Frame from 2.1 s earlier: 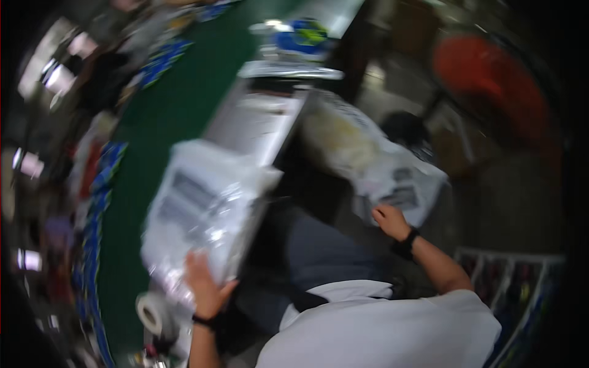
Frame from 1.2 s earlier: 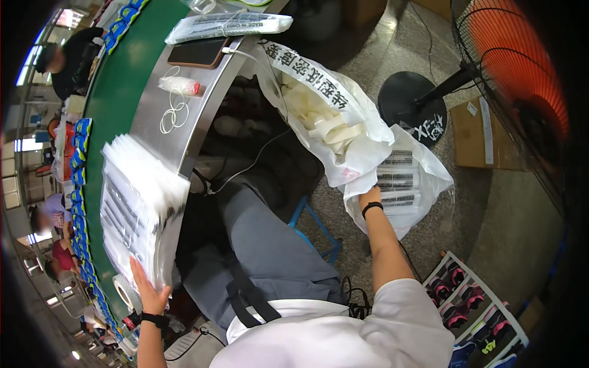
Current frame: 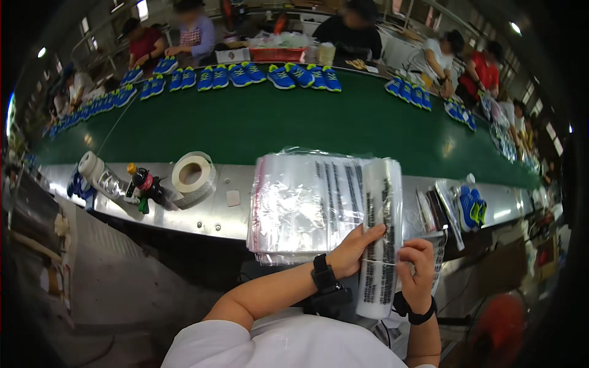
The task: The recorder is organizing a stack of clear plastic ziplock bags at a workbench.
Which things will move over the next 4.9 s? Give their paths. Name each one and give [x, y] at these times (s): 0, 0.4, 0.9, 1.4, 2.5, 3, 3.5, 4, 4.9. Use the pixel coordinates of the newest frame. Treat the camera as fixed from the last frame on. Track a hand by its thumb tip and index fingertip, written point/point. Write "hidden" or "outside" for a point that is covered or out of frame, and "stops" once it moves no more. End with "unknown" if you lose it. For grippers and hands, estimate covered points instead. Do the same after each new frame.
bundle of clear printed ziplock bags: [379, 237] [352, 209] [318, 199] [338, 200] [353, 204] [342, 203] [347, 197] [331, 187] [330, 141]
thin white rubber band: [379, 263] [362, 255] hidden hidden hidden hidden hidden hidden hidden
left hand: [383, 227]/[389, 230] [341, 187]/[353, 194] [298, 176]/[325, 179] [346, 202]/[341, 192] [328, 212]/[336, 206] [334, 206]/[340, 197] [334, 193]/[340, 191] [255, 184]/[266, 181] [410, 141]/[387, 108]
right hand: [396, 265]/[402, 254] [385, 280]/[390, 275] [387, 218]/[388, 206] [342, 232]/[346, 197] [388, 223]/[384, 201] [370, 224]/[364, 205] [371, 210]/[367, 196] [412, 213]/[408, 198] [369, 117]/[367, 100]

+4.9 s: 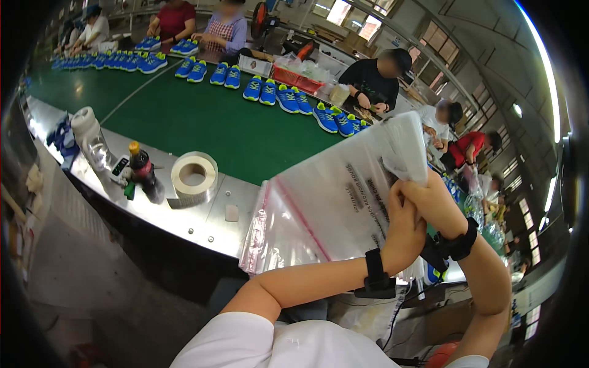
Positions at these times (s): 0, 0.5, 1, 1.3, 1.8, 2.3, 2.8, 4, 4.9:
bundle of clear printed ziplock bags: [354, 193] [408, 206] [413, 217] [391, 228] [377, 237] [353, 175] [318, 245] [347, 248] [347, 248]
left hand: [423, 213]/[414, 183] [353, 219]/[338, 205] [342, 225]/[347, 225] [312, 225]/[317, 224] [310, 230]/[312, 227] [286, 180]/[289, 183] [263, 225]/[271, 228] [285, 276]/[307, 246] [275, 277]/[298, 251]
right hand: [404, 189]/[401, 172] [456, 178]/[449, 177] [482, 192]/[474, 188] [466, 214]/[460, 212] [451, 219]/[445, 217] [428, 209]/[422, 202] [371, 265]/[362, 261] [381, 312]/[389, 305] [294, 359]/[295, 356]

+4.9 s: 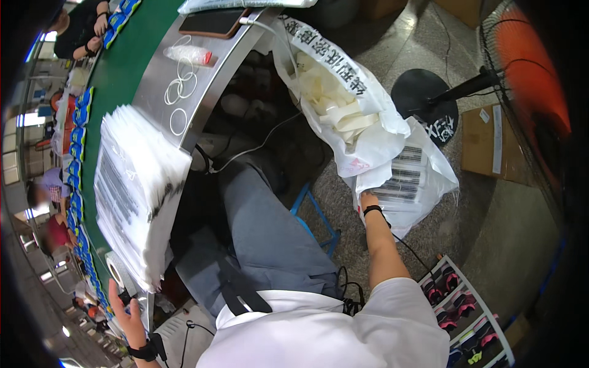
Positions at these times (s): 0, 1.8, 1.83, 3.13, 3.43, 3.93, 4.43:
bundle of clear printed ziplock bags: hidden [108, 261] [105, 259] [101, 230] [97, 224] [88, 228] [94, 234]
left hand: [131, 303]/[113, 281] [102, 246]/[106, 232] [100, 247]/[104, 232] [91, 233]/[98, 211] [96, 231]/[105, 213] [91, 248]/[99, 220] [93, 251]/[91, 235]
right hand: [360, 202]/[360, 195] [118, 282]/[111, 282] [119, 286]/[113, 285] [107, 246]/[101, 216] [86, 233]/[85, 209] [72, 228]/[75, 200] [93, 213]/[75, 196]

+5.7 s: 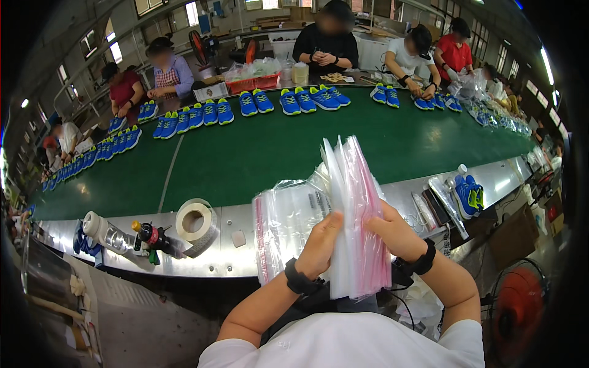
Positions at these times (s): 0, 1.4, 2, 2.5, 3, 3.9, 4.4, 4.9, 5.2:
bundle of clear printed ziplock bags: [354, 219] [353, 220] [347, 225] [344, 218] [345, 218] [367, 204] [348, 141] [330, 151] [330, 162]
left hand: [340, 214]/[354, 213] [359, 236]/[346, 204] [354, 232]/[347, 209] [271, 232]/[275, 217] [273, 236]/[275, 223] [301, 226]/[304, 211] [334, 222]/[319, 192] [308, 207]/[309, 197] [293, 216]/[293, 191]
right hand: [366, 221]/[356, 205] [377, 203]/[359, 208] [348, 231]/[350, 209] [419, 190]/[411, 179] [426, 182]/[416, 170] [423, 150]/[412, 133] [377, 100]/[375, 96] [344, 81]/[347, 74] [326, 79]/[322, 66]

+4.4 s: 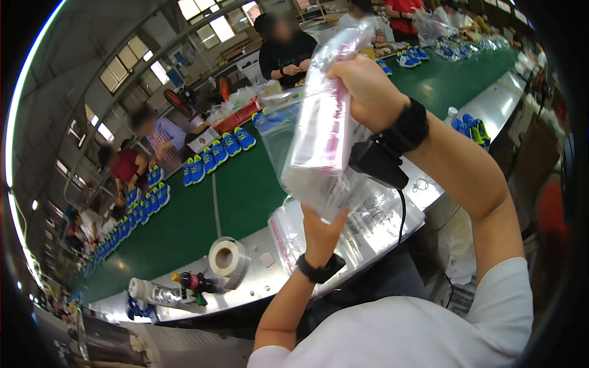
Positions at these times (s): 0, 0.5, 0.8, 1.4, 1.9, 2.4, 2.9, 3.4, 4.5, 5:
bundle of clear printed ziplock bags: [320, 133] [310, 149] [312, 158] [318, 133] [349, 114] [362, 124] [376, 126] [372, 139] [320, 156] [344, 152]
left hand: [341, 209]/[318, 189] [315, 205]/[313, 196] [302, 218]/[296, 196] [298, 205]/[282, 189] [266, 124]/[332, 107] [331, 131]/[322, 130] [357, 102]/[349, 83] [344, 80]/[345, 76] [293, 94]/[293, 87] [315, 80]/[335, 70]
right hand: [326, 86]/[324, 84] [299, 83]/[299, 76] [285, 88]/[276, 79] [342, 68]/[335, 58] [351, 66]/[350, 55] [376, 62]/[376, 52] [381, 77]/[379, 68] [412, 145]/[419, 121] [393, 198]/[399, 164] [391, 160]/[387, 154]

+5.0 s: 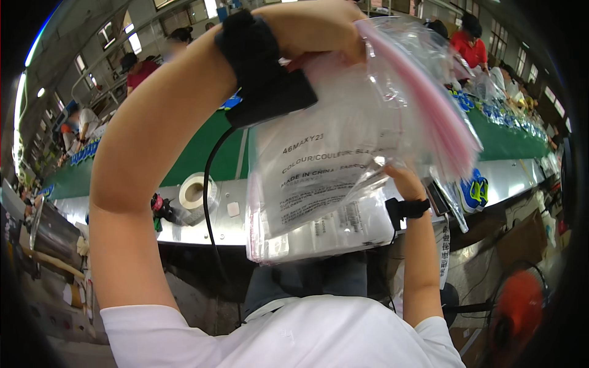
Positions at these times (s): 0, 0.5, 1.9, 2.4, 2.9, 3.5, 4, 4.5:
bundle of clear printed ziplock bags: [345, 138] [344, 84] [323, 206] [324, 200] stops
bundle of clear printed ziplock bags: hidden hidden hidden hidden hidden hidden [423, 327] [364, 229]
left hand: [343, 58]/[366, 59] [275, 77]/[285, 77] [318, 236]/[331, 198] [299, 229]/[317, 189] [308, 228]/[300, 186] [236, 228]/[233, 194] [364, 300]/[372, 270] [372, 215]/[381, 213]
right hand: [386, 169]/[384, 162] [424, 136]/[419, 127] [382, 216]/[394, 205] [400, 281]/[403, 278] [390, 328]/[391, 326] [376, 322]/[378, 319] [430, 328]/[438, 317] [383, 236]/[392, 213]

